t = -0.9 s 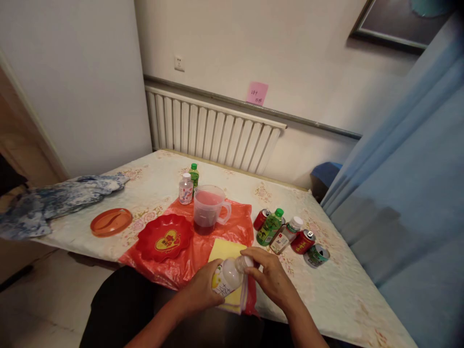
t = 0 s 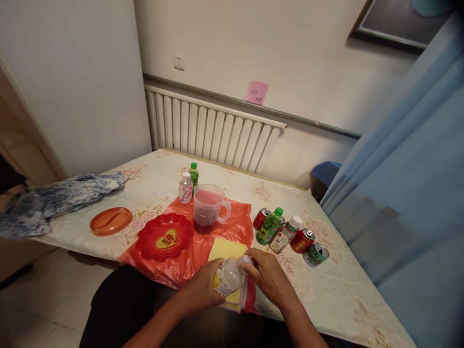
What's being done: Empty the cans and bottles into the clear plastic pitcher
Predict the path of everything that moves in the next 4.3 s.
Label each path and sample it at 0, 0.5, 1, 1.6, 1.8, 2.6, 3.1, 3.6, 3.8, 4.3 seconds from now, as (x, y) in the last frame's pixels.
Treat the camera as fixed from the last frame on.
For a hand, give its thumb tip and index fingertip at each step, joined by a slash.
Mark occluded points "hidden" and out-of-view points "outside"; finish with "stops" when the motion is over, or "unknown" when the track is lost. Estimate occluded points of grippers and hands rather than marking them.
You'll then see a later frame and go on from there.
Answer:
clear bottle with yellow and white label: (228, 276) (229, 277) (230, 271) (254, 271) (282, 268) (302, 245) (300, 244) stops
white bottle cap: (244, 263) (246, 262) (246, 256) (267, 256) (300, 253) (313, 234) (310, 233) stops
left hand: (224, 298)/(230, 271) (224, 299)/(232, 271) (225, 294)/(234, 260) (258, 296)/(255, 257) (241, 267)/(240, 252) (228, 263)/(229, 253) stops
right hand: (242, 263)/(243, 262) (246, 267)/(242, 251) (246, 282)/(246, 251) (251, 288)/(252, 265) (280, 273)/(283, 261) (299, 244)/(305, 243) (293, 252)/(301, 249) (291, 255)/(298, 253) (291, 257)/(298, 254) (291, 267)/(296, 265)

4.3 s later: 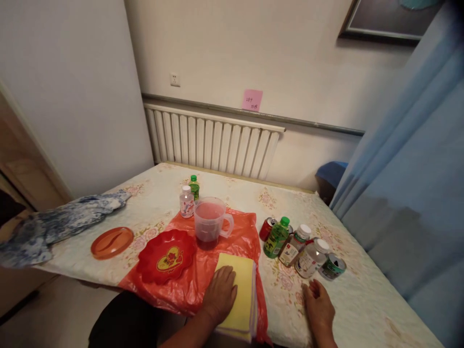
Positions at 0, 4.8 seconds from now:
clear bottle with pink and white label: (186, 202) (200, 271)
white bottle cap: (186, 189) (204, 252)
left hand: (233, 286)/(236, 274) (205, 285)/(197, 265)

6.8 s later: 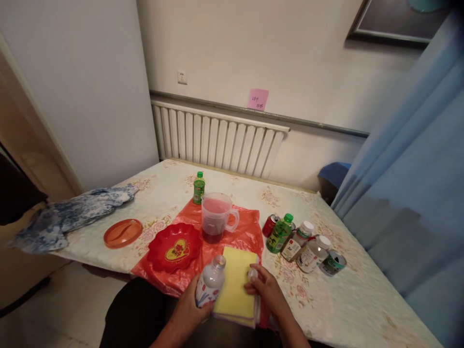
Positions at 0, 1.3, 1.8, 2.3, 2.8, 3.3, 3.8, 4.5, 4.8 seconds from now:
clear bottle with pink and white label: (210, 283) (186, 210) (184, 213) (188, 214) (192, 220) stops
white bottle cap: (252, 275) (225, 266) stops
clear plastic pitcher: (216, 217) (216, 217) (217, 211) (218, 206) (220, 200) (217, 201) (214, 199) stops
left hand: (211, 301)/(209, 274) (189, 217)/(185, 209) (187, 219)/(182, 212) (189, 222)/(187, 213) (189, 232)/(192, 217) stops
right hand: (250, 275)/(250, 266) (233, 219)/(235, 218) unknown

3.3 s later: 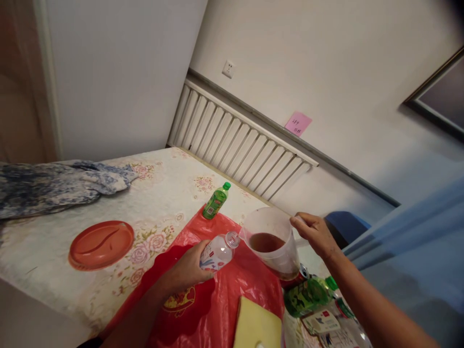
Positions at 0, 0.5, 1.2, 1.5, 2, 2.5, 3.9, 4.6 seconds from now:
clear plastic pitcher: (273, 243) (271, 240) (272, 238) (272, 238) (273, 237) (273, 237) (265, 245) (257, 250)
left hand: (211, 273)/(217, 246) (212, 272)/(217, 246) (213, 272)/(217, 244) (213, 272)/(218, 244) (213, 271)/(217, 245) (211, 271)/(217, 246) (209, 272)/(217, 247) (209, 264)/(212, 241)
right hand: (290, 218)/(304, 231) (286, 215)/(299, 226) (283, 213)/(296, 225) (283, 213)/(297, 224) (283, 213)/(297, 224) (283, 213)/(298, 223) (282, 221)/(295, 232) (285, 236)/(292, 251)

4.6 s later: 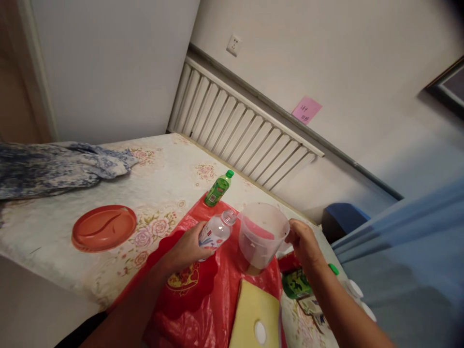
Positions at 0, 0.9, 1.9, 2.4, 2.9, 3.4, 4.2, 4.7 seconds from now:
clear bottle with pink and white label: (216, 232) (213, 231) (265, 328) outside outside outside outside outside
white bottle cap: (260, 332) (260, 332) (282, 343) outside outside outside outside outside
clear plastic pitcher: (260, 237) hidden (249, 239) stops
left hand: (212, 249)/(214, 228) (213, 248)/(213, 226) outside/(253, 301) outside/(286, 339) outside/(290, 345) outside/(282, 344) outside outside

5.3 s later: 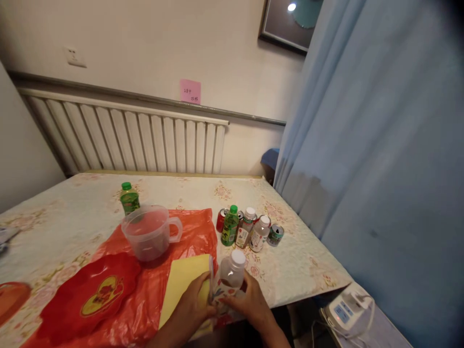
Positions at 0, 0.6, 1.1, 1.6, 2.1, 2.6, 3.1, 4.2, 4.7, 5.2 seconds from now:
clear bottle with pink and white label: (228, 281) (280, 251) (278, 243) stops
white bottle cap: (239, 257) (292, 235) (286, 229) stops
green tea bottle with green cap: (130, 201) (130, 201) (130, 201) (130, 201) (130, 201) (130, 201) (130, 201) (130, 201) (126, 205) (85, 224)
left hand: (214, 307)/(212, 273) (198, 285)/(199, 275) (198, 285)/(198, 274) (198, 285)/(197, 275) (198, 285)/(198, 275) (196, 285)/(198, 276) (191, 289)/(196, 279) (134, 211)/(114, 204) (133, 207)/(126, 206) (98, 223)/(84, 223)
right hand: (224, 300)/(227, 276) (275, 253)/(283, 248) (273, 244)/(281, 239) (272, 245)/(279, 241) (273, 246)/(280, 241) (271, 264)/(275, 259) (214, 277)/(213, 271) unknown

